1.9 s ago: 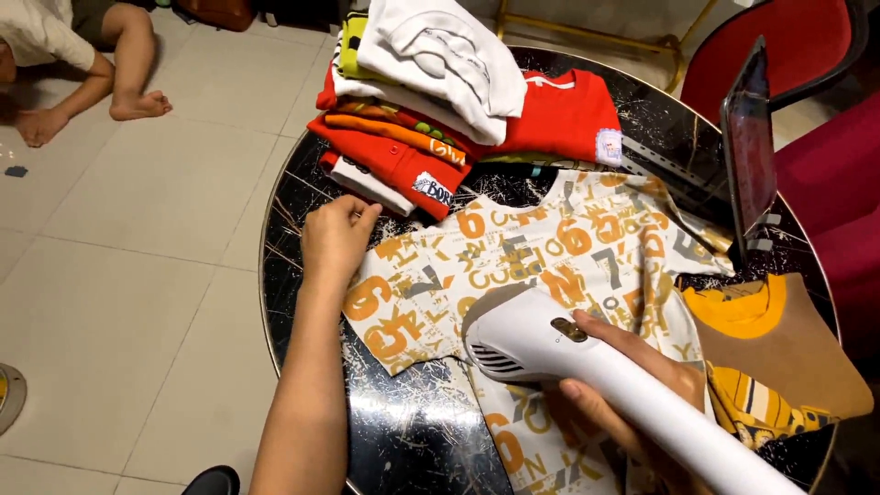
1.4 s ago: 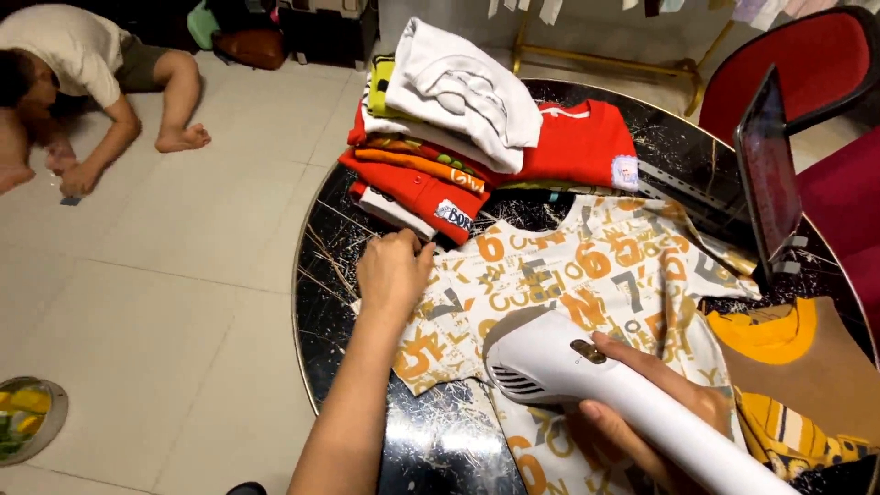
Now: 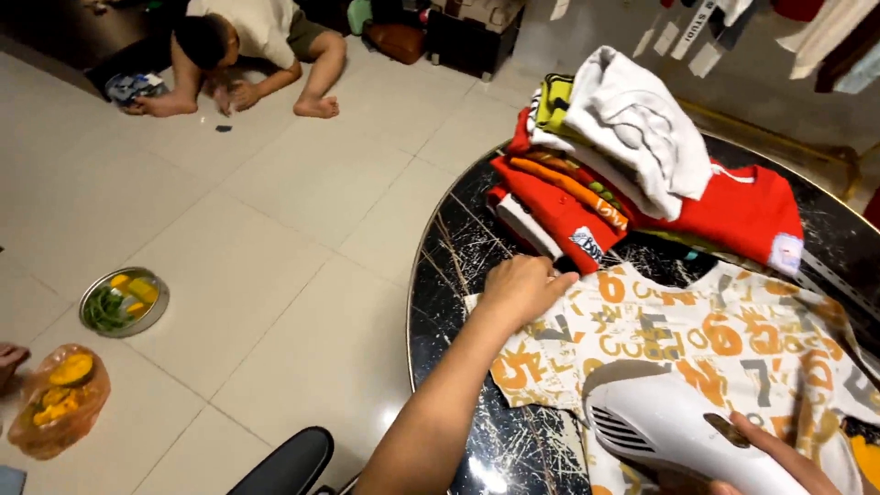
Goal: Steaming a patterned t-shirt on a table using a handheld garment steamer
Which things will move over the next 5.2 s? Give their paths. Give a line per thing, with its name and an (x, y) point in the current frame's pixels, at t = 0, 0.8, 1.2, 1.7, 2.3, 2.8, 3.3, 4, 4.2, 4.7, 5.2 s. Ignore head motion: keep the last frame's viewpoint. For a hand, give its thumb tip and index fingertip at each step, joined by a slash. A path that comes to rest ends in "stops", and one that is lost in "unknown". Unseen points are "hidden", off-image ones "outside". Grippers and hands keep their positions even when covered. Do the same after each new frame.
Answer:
left hand: (576, 276)/(546, 281) (555, 273)/(547, 287) (562, 282)/(549, 279) (576, 279)/(545, 289) (566, 280)/(540, 291) stops

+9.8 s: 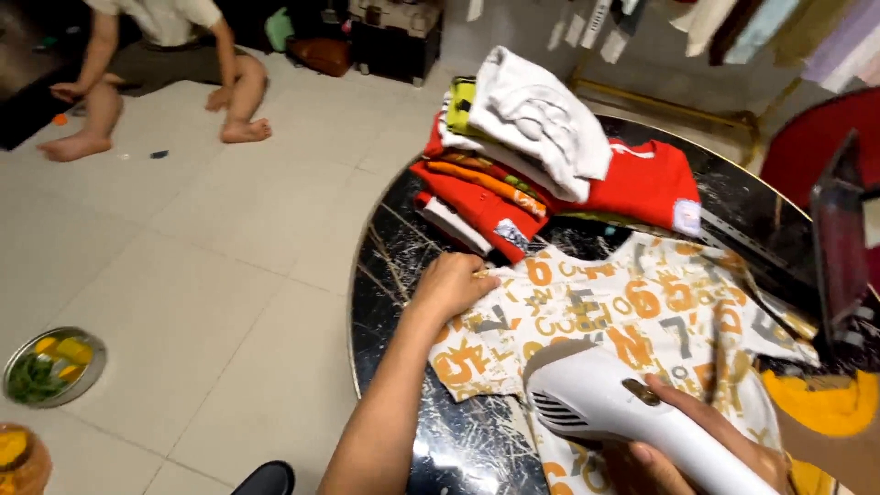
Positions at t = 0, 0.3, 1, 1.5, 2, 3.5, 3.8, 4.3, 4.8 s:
white handheld garment steamer: (643, 415) (647, 418) (658, 429) (661, 441) (666, 423) (655, 432) (645, 439) (654, 425) (676, 423)
left hand: (498, 282)/(479, 288) (499, 284)/(476, 289) (492, 278)/(480, 283) (493, 278)/(477, 284) (526, 347)/(509, 324) (520, 388)/(506, 336) (524, 377)/(505, 336) (525, 362)/(506, 349) (515, 343)/(507, 325)
right hand: (644, 448)/(653, 385) (647, 446)/(658, 385) (644, 460)/(659, 394) (648, 465)/(660, 404) (648, 444)/(664, 387) (641, 451)/(654, 394) (629, 459)/(642, 399) (634, 445)/(652, 391) (658, 436)/(676, 384)

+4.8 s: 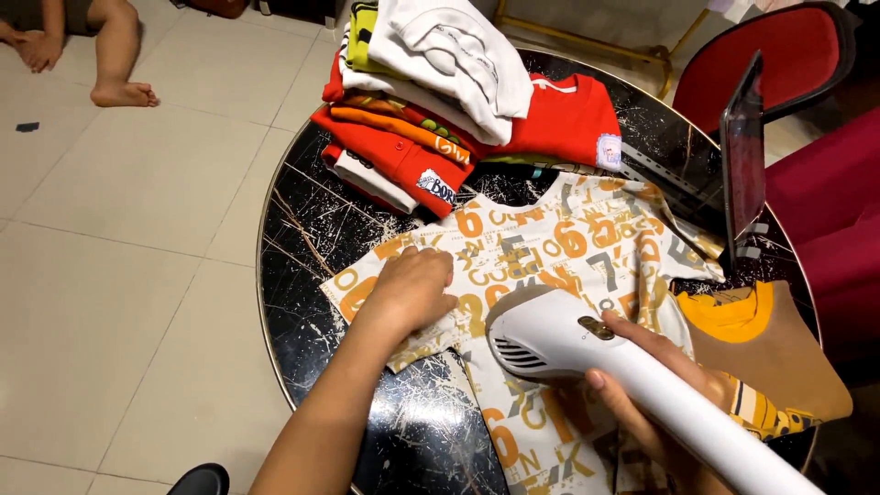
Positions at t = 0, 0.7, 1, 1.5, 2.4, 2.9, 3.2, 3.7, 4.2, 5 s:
white handheld garment steamer: (610, 360) (592, 371) (581, 366) (580, 361) (591, 410) (604, 425) (603, 421) (601, 410) (581, 399) (577, 393)
left hand: (454, 301)/(444, 283) (436, 254)/(419, 229) (429, 244)/(411, 224) (427, 244)/(411, 227) (429, 246)/(411, 226) (440, 240)/(417, 220) (437, 241)/(416, 224) (435, 249)/(419, 230) (433, 251)/(417, 231) (421, 239)/(412, 236)
right hand: (594, 376)/(609, 323) (578, 395)/(589, 338) (593, 415)/(585, 344) (590, 385)/(597, 320) (577, 433)/(597, 376) (582, 440)/(609, 385) (582, 435)/(607, 386) (585, 431)/(612, 374) (575, 428)/(602, 371) (573, 420)/(597, 355)

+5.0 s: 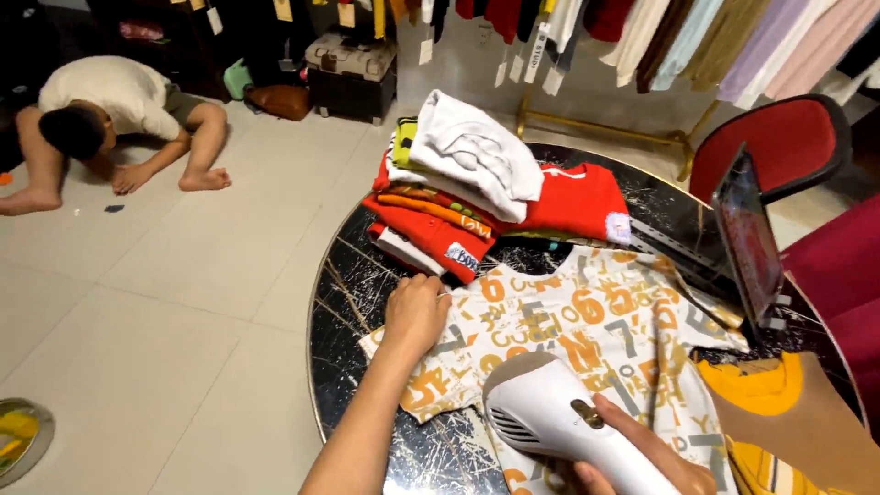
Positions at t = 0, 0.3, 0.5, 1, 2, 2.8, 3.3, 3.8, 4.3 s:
white handheld garment steamer: (584, 433) (583, 433) (585, 432) (583, 421) (584, 422) (585, 424) (587, 444) (600, 458) (626, 448)
left hand: (447, 296)/(439, 293) (442, 288)/(440, 290) (442, 288)/(440, 289) (443, 287)/(431, 294) (444, 285)/(428, 294) (442, 287)/(426, 293) (439, 292)/(422, 297) (444, 290)/(428, 297) (490, 372)/(484, 352)
right hand: (582, 460)/(601, 397) (587, 464)/(604, 394) (593, 464)/(608, 394) (605, 467)/(610, 394) (598, 468)/(609, 393) (602, 471)/(610, 394) (595, 474)/(608, 406) (597, 479)/(611, 420) (621, 466)/(629, 416)

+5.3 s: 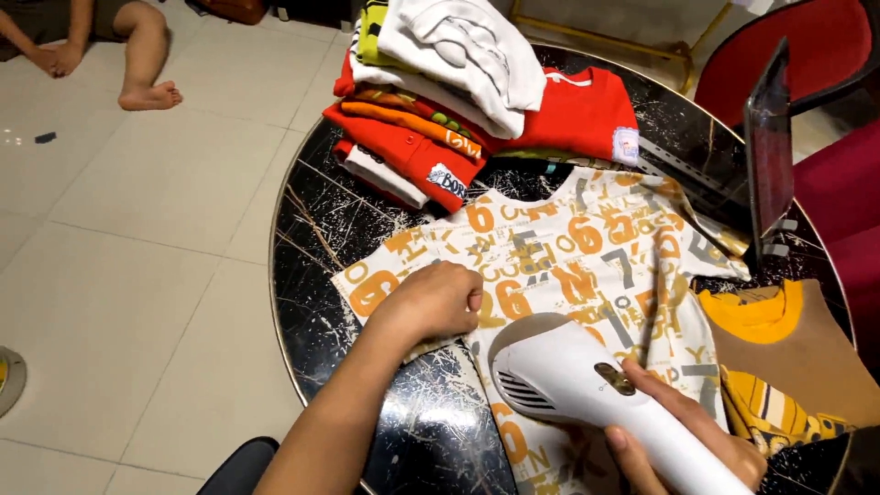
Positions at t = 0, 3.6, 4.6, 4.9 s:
white handheld garment steamer: (615, 404) hidden (592, 375) (573, 342)
left hand: (463, 317)/(472, 314) (424, 237)/(411, 235) (472, 325)/(468, 276) (463, 337)/(453, 281)

